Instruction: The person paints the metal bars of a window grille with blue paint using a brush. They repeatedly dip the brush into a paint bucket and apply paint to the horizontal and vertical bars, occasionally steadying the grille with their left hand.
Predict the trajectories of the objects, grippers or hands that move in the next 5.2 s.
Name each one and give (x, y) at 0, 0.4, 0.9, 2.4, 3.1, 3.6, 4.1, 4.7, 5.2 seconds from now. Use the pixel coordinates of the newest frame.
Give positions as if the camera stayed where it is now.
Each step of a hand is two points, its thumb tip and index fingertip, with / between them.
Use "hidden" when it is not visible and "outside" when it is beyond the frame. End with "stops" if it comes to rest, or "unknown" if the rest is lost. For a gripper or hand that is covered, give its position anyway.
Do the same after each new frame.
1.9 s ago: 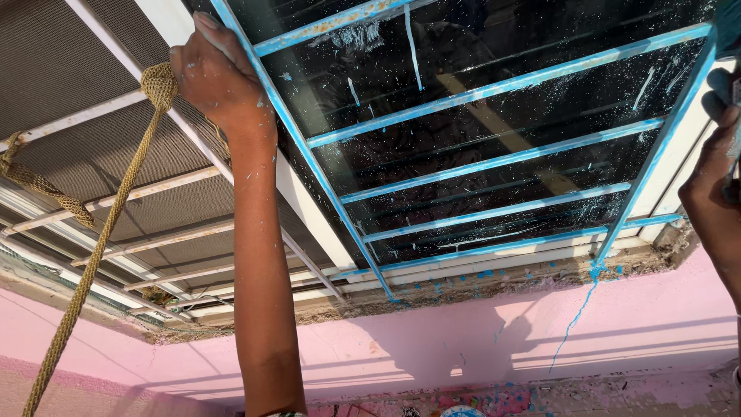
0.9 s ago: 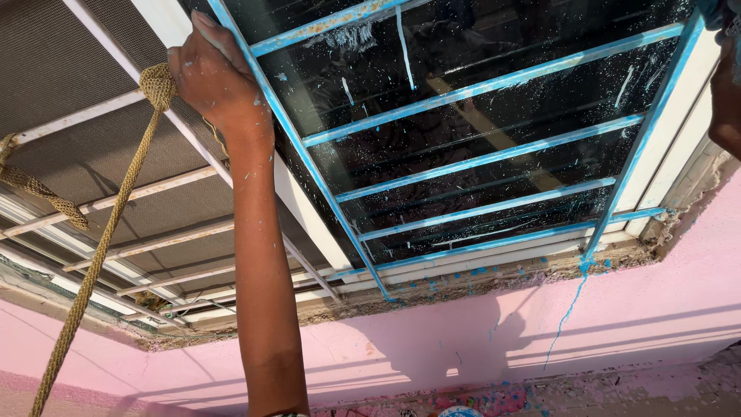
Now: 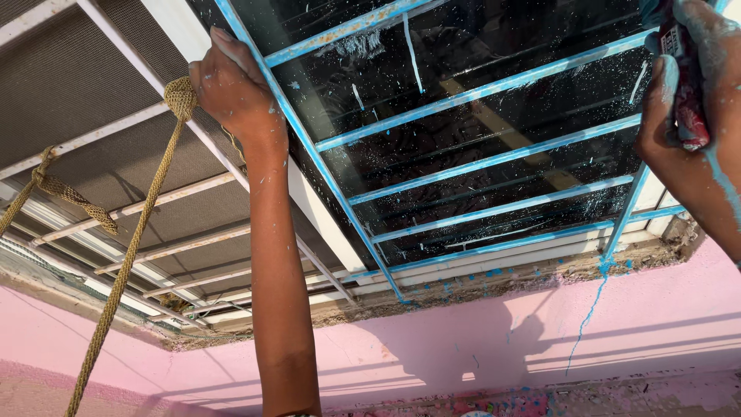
paintbrush with red handle: (676, 41) (699, 47) (670, 23) (637, 39) (547, 86) (558, 63) (578, 63) (596, 71) (477, 104)
right hand: (655, 77)/(670, 18) (651, 87)/(671, 47) (690, 82)/(678, 54) (646, 95)/(637, 65) (611, 120)/(600, 86) (587, 118)/(585, 87) (578, 117)/(587, 80) (574, 135)/(595, 95) (521, 135)/(522, 96)

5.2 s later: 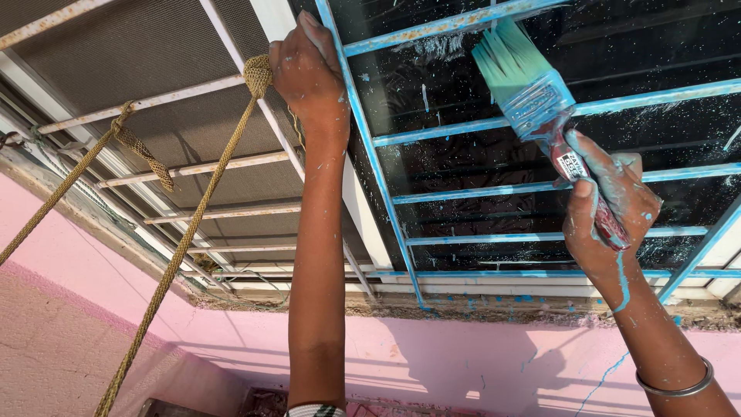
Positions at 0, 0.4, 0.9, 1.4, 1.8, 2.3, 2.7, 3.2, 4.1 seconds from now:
paintbrush with red handle: (549, 127) (604, 109) (497, 130) (533, 101) (478, 145) (469, 111) (488, 119) (472, 126) (458, 123)
left hand: (311, 22)/(322, 45) (313, 23)/(324, 46) (316, 16)/(327, 33) (321, 17)/(326, 23) (324, 13)/(330, 24) (325, 14)/(332, 30) (323, 15)/(329, 24) stops
right hand: (593, 169)/(601, 127) (611, 164)/(606, 120) (535, 184)/(534, 138) (550, 172)/(549, 127) (513, 190)/(507, 147) (493, 165)/(491, 131) (502, 169)/(499, 133) (489, 175)/(479, 145) (440, 176)/(454, 156)

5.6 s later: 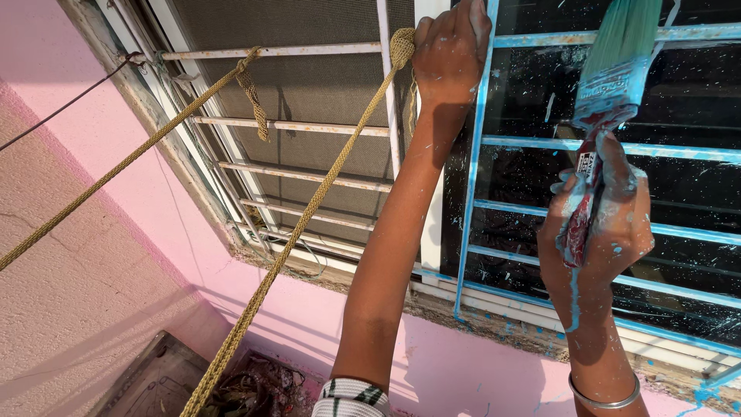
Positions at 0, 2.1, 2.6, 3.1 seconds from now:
paintbrush with red handle: (600, 122) hidden (730, 366) (680, 399)
right hand: (562, 178)/(580, 144) outside (696, 416)/outside outside/(684, 407)

